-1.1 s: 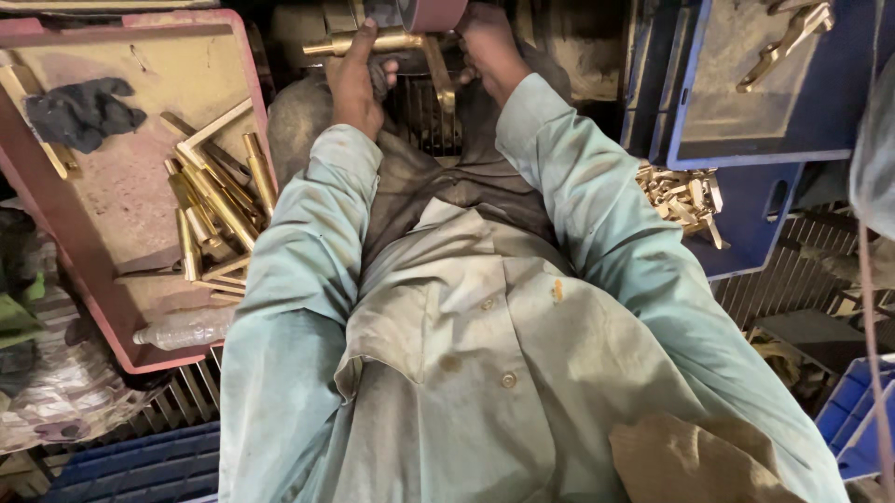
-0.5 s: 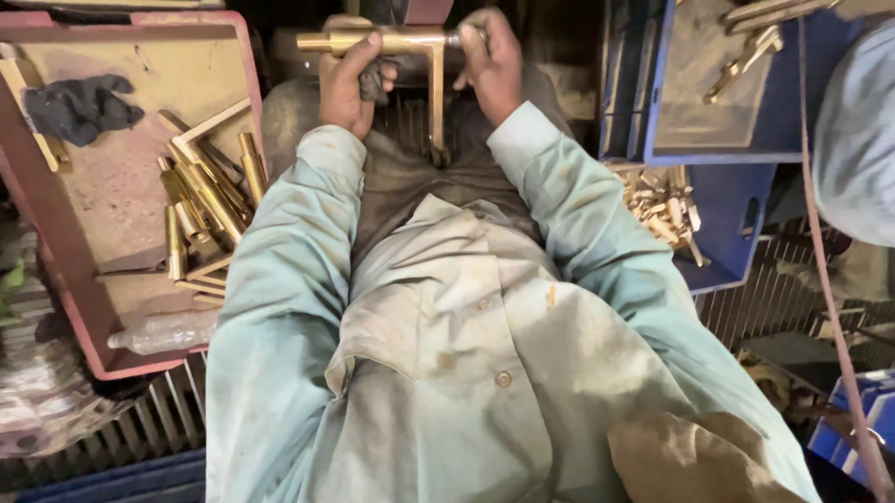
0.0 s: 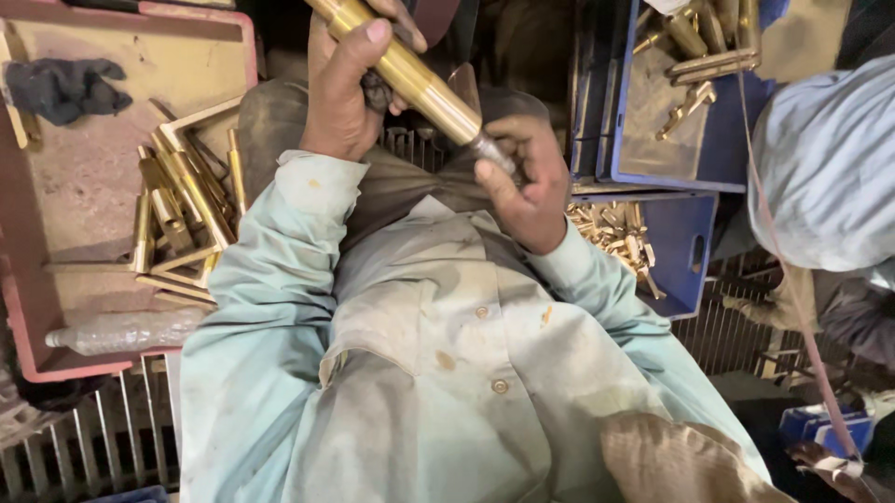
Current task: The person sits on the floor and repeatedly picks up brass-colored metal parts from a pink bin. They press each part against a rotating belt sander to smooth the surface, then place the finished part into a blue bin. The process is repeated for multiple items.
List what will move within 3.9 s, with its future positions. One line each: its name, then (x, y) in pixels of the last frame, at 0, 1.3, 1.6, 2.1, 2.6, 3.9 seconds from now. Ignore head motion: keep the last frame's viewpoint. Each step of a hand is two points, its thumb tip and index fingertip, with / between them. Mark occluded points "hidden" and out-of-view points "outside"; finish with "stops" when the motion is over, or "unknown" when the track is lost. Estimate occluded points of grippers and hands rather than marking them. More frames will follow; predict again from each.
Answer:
L-shaped brass part: (408, 75) (433, 130) (419, 136) (359, 126) (318, 144) hidden
short steel holding rod: (495, 155) hidden hidden hidden hidden (461, 160)
dark gray rag: (375, 89) hidden hidden (350, 151) (309, 182) (175, 87)
left hand: (374, 27)/(385, 12) (450, 139)/(446, 112) (432, 130)/(424, 107) (343, 99)/(348, 101) (276, 126)/(288, 124) (188, 89)/(157, 49)
right hand: (481, 165)/(496, 129) (467, 150)/(443, 146) (452, 154)/(439, 153) (413, 179)/(405, 129) (384, 183)/(378, 148) (447, 166)/(450, 144)

